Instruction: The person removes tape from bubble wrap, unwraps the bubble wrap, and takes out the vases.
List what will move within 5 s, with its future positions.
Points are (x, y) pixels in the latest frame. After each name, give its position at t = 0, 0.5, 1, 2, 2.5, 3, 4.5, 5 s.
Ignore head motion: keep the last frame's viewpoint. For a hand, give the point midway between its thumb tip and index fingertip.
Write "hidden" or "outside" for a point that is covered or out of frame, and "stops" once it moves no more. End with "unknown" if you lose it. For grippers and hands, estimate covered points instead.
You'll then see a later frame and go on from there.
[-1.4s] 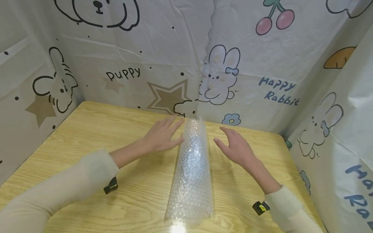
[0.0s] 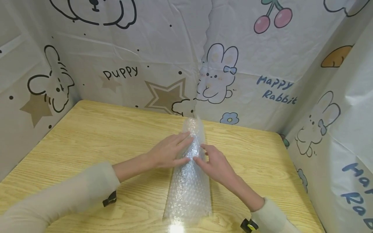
right hand: (194, 149) (192, 150) (193, 150) (196, 156) (196, 155) (197, 154) (197, 146) (203, 149)

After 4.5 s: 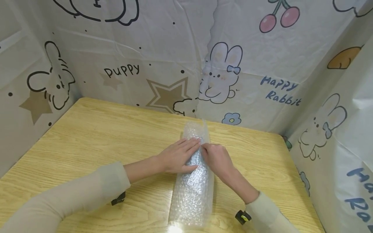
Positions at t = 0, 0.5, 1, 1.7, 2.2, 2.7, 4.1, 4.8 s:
clear bubble wrap sheet: (193, 172) (194, 172) (196, 172) (201, 172) (202, 172) (202, 172) (200, 172) (196, 172)
light blue ceramic vase: (194, 160) (194, 160) (194, 160) (194, 160) (194, 160) (194, 160) (191, 161) (185, 161)
right hand: (198, 147) (204, 150) (213, 153) (223, 160) (225, 161) (221, 156) (192, 157) (182, 154)

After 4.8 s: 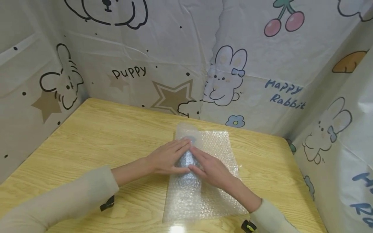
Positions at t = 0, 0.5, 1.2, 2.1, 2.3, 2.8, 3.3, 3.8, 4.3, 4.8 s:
light blue ceramic vase: (189, 161) (186, 160) (183, 160) (183, 160) (184, 160) (183, 160) (181, 160) stops
left hand: (186, 155) (182, 155) (176, 155) (174, 156) (174, 156) (174, 155) (177, 148) (175, 146) (171, 144) (163, 144)

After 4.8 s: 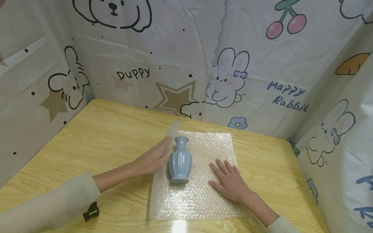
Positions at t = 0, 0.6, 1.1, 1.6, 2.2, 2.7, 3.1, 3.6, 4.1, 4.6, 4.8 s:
clear bubble wrap sheet: (195, 172) (190, 172) (186, 171) stops
left hand: (165, 144) (152, 143) (145, 144) (141, 142) (147, 142) (157, 141) (167, 142) (174, 145) (178, 150) (182, 156) (182, 156)

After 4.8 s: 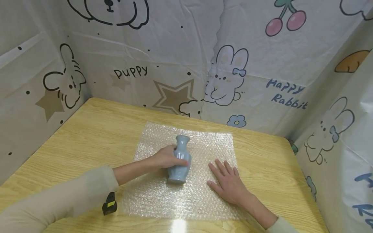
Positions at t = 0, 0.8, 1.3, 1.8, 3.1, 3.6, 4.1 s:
light blue ceramic vase: (180, 160) (181, 164) (184, 161) (189, 144) (185, 114) stops
left hand: (181, 155) (181, 158) (183, 158) (188, 141) (182, 112) stops

